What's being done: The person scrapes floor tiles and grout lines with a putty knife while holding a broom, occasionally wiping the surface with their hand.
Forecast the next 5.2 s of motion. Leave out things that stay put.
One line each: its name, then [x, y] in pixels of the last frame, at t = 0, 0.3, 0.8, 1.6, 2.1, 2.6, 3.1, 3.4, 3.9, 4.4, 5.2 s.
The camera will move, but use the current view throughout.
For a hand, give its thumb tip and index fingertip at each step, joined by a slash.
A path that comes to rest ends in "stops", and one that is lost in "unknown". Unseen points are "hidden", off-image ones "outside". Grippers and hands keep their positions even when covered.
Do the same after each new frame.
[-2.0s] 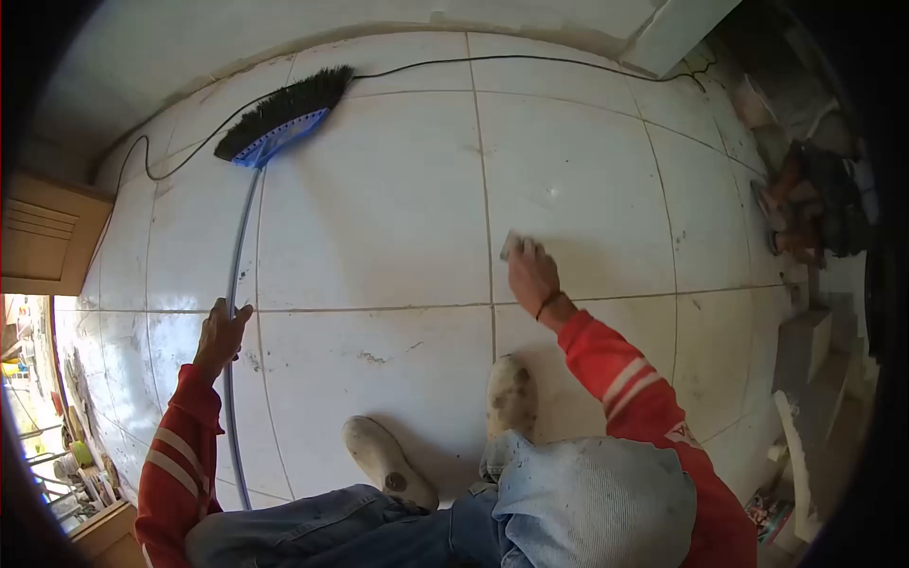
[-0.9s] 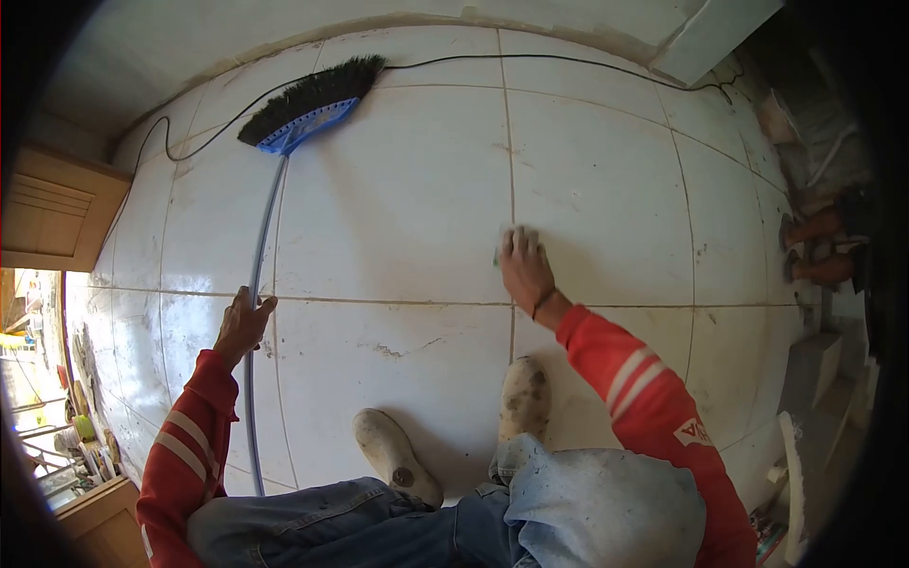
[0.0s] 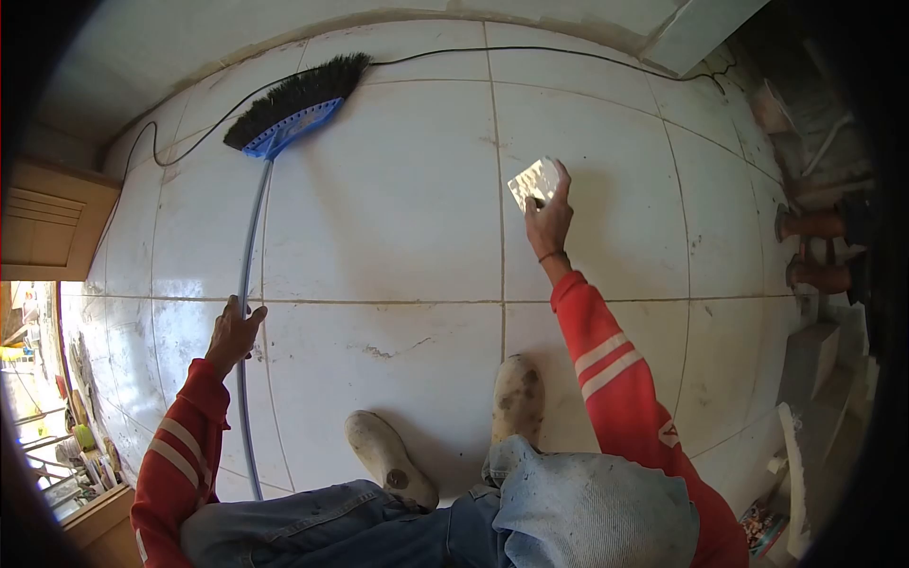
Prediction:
metal putty knife: [534, 183] [522, 163] [530, 234] [506, 139] [502, 146] [535, 183] [486, 293] [484, 265] [482, 275] [480, 262] [477, 260]
right hand: [532, 197]/[558, 161] [520, 182]/[537, 139] [526, 246]/[552, 206] [501, 153]/[527, 126] [498, 158]/[522, 131] [537, 195]/[542, 195] [502, 303]/[501, 273] [502, 278]/[497, 250] [499, 280]/[496, 253] [496, 270]/[494, 245] [491, 262]/[491, 238]

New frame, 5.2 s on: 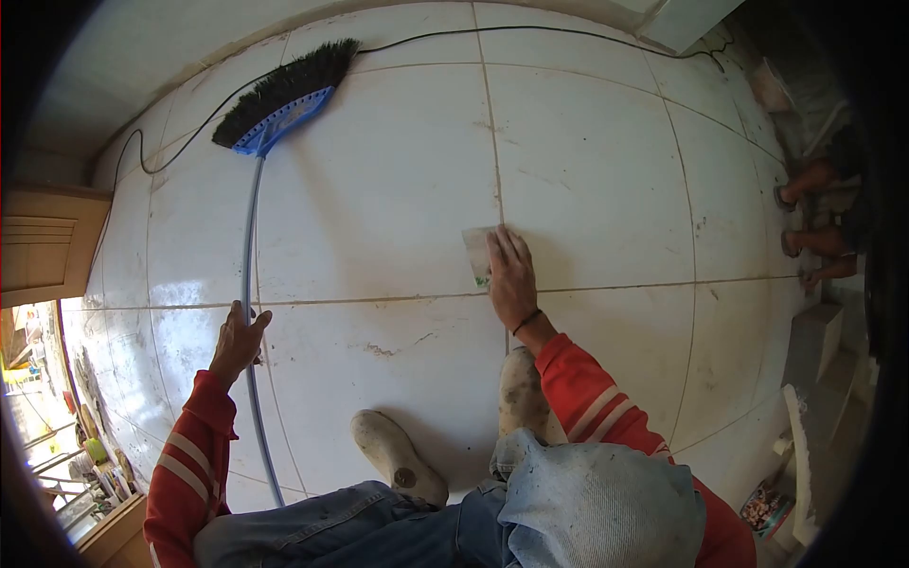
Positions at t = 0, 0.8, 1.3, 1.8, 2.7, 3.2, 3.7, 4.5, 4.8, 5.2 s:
metal putty knife: [479, 251] [481, 232] [481, 258] [480, 233] [483, 271] [480, 258] [506, 272] [496, 256] [496, 261] [494, 253]
right hand: [494, 253]/[492, 228] [495, 242]/[494, 215] [496, 265]/[495, 240] [495, 239]/[494, 217] [497, 271]/[495, 246] [496, 269]/[494, 242] [511, 283]/[508, 251] [503, 260]/[508, 231] [505, 265]/[508, 234] [502, 257]/[506, 227]

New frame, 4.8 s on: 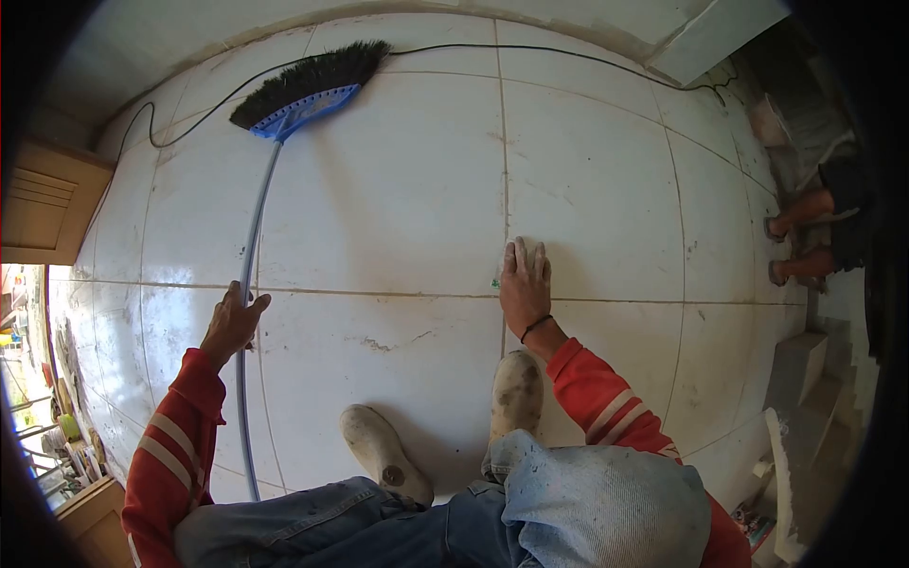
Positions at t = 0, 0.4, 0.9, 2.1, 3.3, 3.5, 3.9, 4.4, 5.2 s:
metal putty knife: [500, 266] [499, 258] [498, 261] [496, 227] [502, 152] [501, 229] [483, 240] [485, 177] [485, 179]
right hand: [508, 270]/[514, 241] [506, 262]/[512, 234] [505, 265]/[511, 237] [503, 230]/[510, 206] [508, 162]/[508, 149] [511, 238]/[501, 211] [498, 253]/[485, 221] [500, 190]/[488, 163] [504, 189]/[490, 164]

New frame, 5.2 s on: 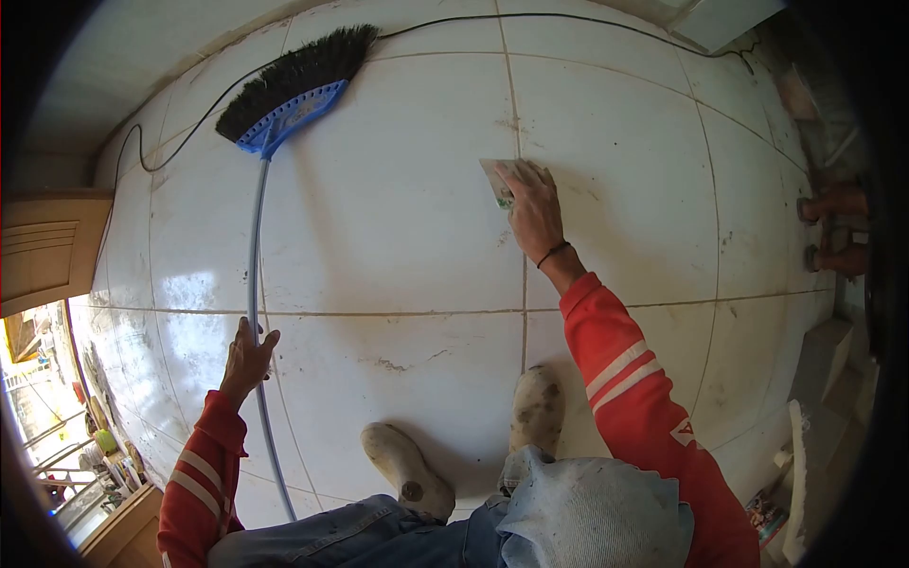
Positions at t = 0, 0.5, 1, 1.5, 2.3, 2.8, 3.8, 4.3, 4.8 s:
metal putty knife: [497, 180] [496, 193] [494, 161] [497, 173] [494, 136] [499, 287] [498, 223] [495, 212] [497, 176]
right hand: [519, 190]/[501, 163] [520, 208]/[500, 175] [512, 174]/[498, 146] [515, 187]/[500, 157] [509, 147]/[494, 124] [517, 299]/[500, 268] [518, 238]/[504, 207] [513, 225]/[503, 197] [516, 189]/[503, 162]

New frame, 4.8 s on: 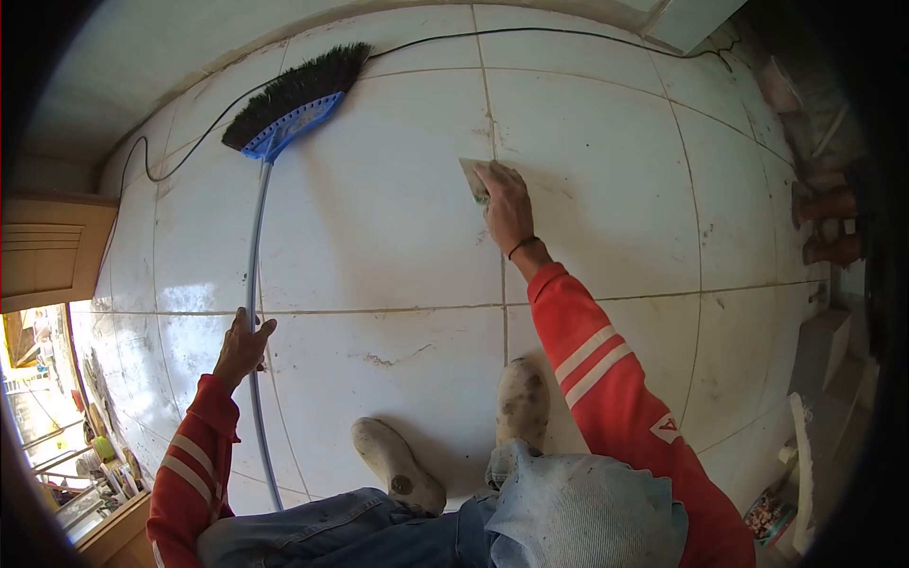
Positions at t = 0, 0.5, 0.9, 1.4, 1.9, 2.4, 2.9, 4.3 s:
metal putty knife: [474, 177] [533, 172] [526, 190] [528, 184] [503, 233] [495, 221] [491, 205] [492, 243]
right hand: [492, 188]/[479, 164] [528, 178]/[530, 174] [518, 196]/[525, 191] [525, 193]/[534, 190] [510, 242]/[502, 216] [504, 228]/[505, 204] [499, 209]/[505, 191] [498, 239]/[504, 212]

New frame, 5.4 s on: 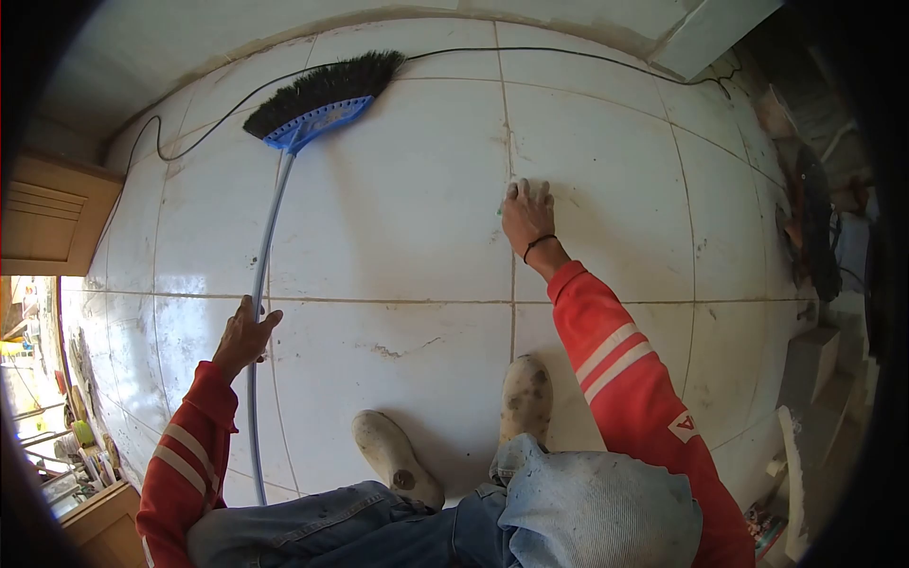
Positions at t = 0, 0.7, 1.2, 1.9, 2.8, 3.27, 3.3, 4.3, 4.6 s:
metal putty knife: [504, 202] [504, 186] [507, 243] [515, 288] [527, 174] [533, 240] [531, 242] [532, 186] [530, 184]
right hand: [509, 208]/[518, 191] [510, 190]/[516, 175] [512, 246]/[518, 220] [524, 293]/[523, 264] [524, 183]/[540, 192] [528, 250]/[529, 244] [529, 250]/[529, 243] [526, 196]/[540, 207] [528, 194]/[543, 205]

